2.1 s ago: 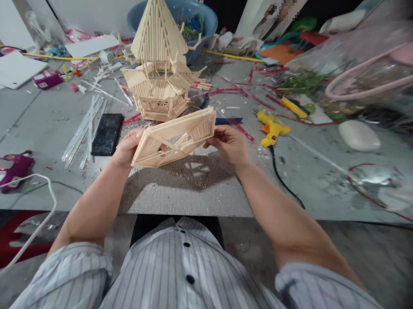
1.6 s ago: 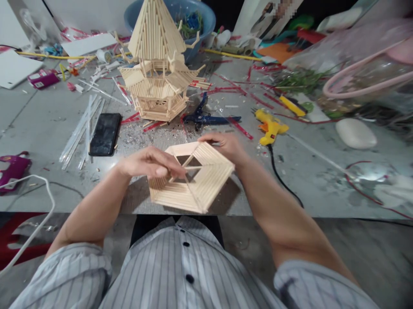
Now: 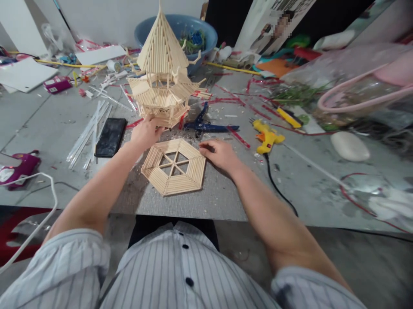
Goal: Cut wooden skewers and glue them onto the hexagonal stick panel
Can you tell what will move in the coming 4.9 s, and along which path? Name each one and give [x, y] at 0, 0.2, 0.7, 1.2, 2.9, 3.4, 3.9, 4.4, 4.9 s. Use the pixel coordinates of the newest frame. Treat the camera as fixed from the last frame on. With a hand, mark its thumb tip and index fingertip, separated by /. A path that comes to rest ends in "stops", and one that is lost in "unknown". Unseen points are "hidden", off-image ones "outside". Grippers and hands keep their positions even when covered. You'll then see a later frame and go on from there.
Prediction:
bunch of red-wrapped sticks: [201, 94] [201, 94] [201, 94] [201, 94] [211, 93] [196, 107] [190, 115] [185, 117] [185, 117]
wooden skewer: hidden hidden hidden hidden hidden hidden hidden [202, 108] [239, 130]
red and clear plastic wrapper: hidden hidden hidden hidden hidden hidden hidden [200, 100] [241, 131]
left hand: [162, 129]/[161, 124] [163, 122]/[161, 119] [156, 110]/[153, 109] [157, 137]/[160, 135] [159, 139]/[161, 139] [160, 138]/[160, 139] [159, 138]/[160, 140] [159, 137]/[160, 134] [161, 139]/[163, 137]
right hand: [199, 150]/[196, 147] [199, 149]/[196, 148] [199, 148]/[195, 146] [202, 144]/[198, 143] [209, 93]/[209, 99] [202, 101]/[195, 106] [196, 107]/[192, 108] [200, 112]/[196, 115] [208, 126]/[204, 133]

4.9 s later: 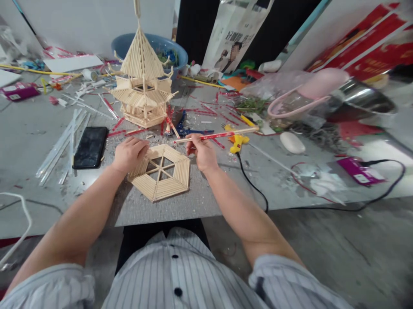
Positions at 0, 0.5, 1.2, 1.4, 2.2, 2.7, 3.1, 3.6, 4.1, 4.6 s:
wooden skewer: [216, 135] [204, 138] [186, 140] [184, 140] [187, 144] [189, 144] [186, 140] [198, 132] [190, 133] [180, 141]
wooden skewer: hidden hidden hidden hidden hidden hidden [186, 141] [198, 134] [190, 135] [173, 137]
red and clear plastic wrapper: [218, 136] [205, 138] [181, 141] [180, 141] [177, 148] [175, 149] [174, 143] [142, 133] [139, 128] [149, 132]
right hand: [190, 133]/[188, 139] [183, 138]/[177, 140] [198, 133]/[192, 138] [202, 128]/[197, 135] [183, 146]/[180, 147] [182, 145]/[178, 149] [200, 128]/[194, 137] [217, 123]/[209, 132] [203, 126]/[200, 132] [189, 137]/[189, 136]

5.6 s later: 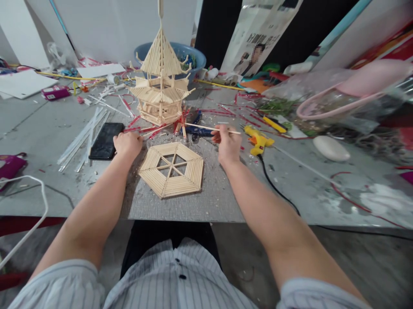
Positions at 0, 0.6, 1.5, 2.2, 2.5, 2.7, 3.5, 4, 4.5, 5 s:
blue cutter: [198, 130] [198, 130] [198, 130] [209, 118] [226, 113] [220, 116] [214, 110] [214, 117] [226, 127] [233, 133]
wooden skewer: [212, 129] [206, 135] [189, 140] [184, 134] [170, 115] [172, 111] [160, 122] [163, 109] [165, 117] [179, 128]
wooden skewer: [150, 129] [152, 141] stops
left hand: [142, 138]/[138, 141] [154, 136]/[153, 133] [165, 146]/[156, 151] [161, 143]/[154, 153] [158, 135]/[153, 149] [158, 136]/[154, 149] [162, 134]/[164, 130] [172, 141]/[171, 152] [179, 145]/[177, 157] [169, 141]/[166, 151]
right hand: [222, 123]/[215, 129] [218, 127]/[210, 134] [209, 141]/[210, 130] [213, 130]/[214, 133] [219, 125]/[222, 127] [215, 129]/[219, 129] [209, 133]/[209, 139] [209, 136]/[204, 135] unknown

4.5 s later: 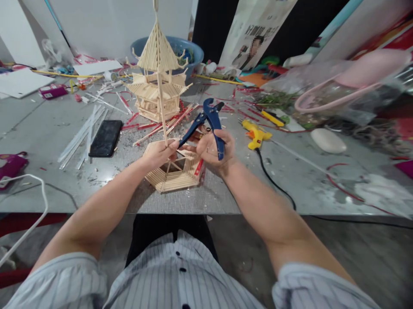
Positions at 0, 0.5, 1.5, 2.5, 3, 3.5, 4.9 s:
hexagonal stick panel: [172, 166] [172, 166] [172, 166] [167, 165] [167, 172] stops
blue cutter: [219, 120] [229, 126] [212, 127] [205, 128] [224, 122] [212, 121] [218, 119]
wooden skewer: [163, 113] [176, 124] [182, 138] [162, 122] [233, 148] [212, 105] [193, 113]
left hand: [177, 141]/[176, 153] [168, 137]/[165, 147] [161, 138]/[162, 133] [146, 128]/[149, 132] [190, 150]/[188, 149] [191, 150]/[184, 158] [185, 159]/[186, 164]

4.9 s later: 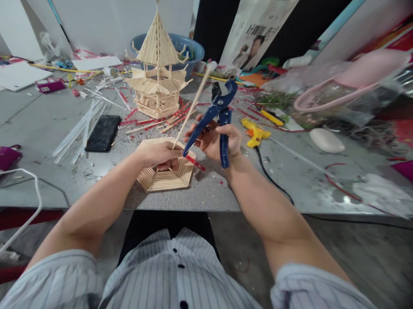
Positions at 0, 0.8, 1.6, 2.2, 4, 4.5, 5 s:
hexagonal stick panel: [164, 167] [164, 167] [164, 167] [164, 167] [164, 167] [162, 159] [160, 154]
blue cutter: [217, 112] [215, 113] [208, 115] [194, 123] [185, 141] [182, 149] [188, 140]
wooden skewer: [192, 107] [177, 108] [186, 103] [190, 131] hidden hidden hidden
left hand: [183, 154]/[184, 160] [179, 147]/[183, 145] [169, 126]/[168, 135] [182, 156]/[176, 158] unknown
right hand: [216, 129]/[200, 124] [217, 119]/[200, 127] [193, 132]/[200, 126] [188, 140]/[190, 129] [195, 153]/[188, 143] [196, 160]/[190, 153] [196, 156]/[185, 145]

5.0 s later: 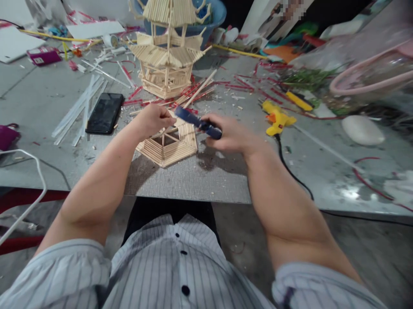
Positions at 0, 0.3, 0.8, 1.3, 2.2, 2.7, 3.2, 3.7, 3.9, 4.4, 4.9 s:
blue cutter: [199, 123] [200, 113] [189, 126] [189, 125] [191, 123] [191, 124] [191, 123] [200, 108] [199, 109] stops
wooden skewer: hidden [202, 107] [203, 118] [202, 120] [188, 132] [188, 132] [188, 133] [193, 133] stops
right hand: [206, 142]/[195, 129] [203, 131]/[197, 113] [201, 140]/[192, 126] [200, 141]/[192, 124] [200, 139]/[196, 123] [200, 139]/[196, 124] [201, 138]/[196, 123] [206, 129]/[204, 110] [203, 129]/[202, 109] stops

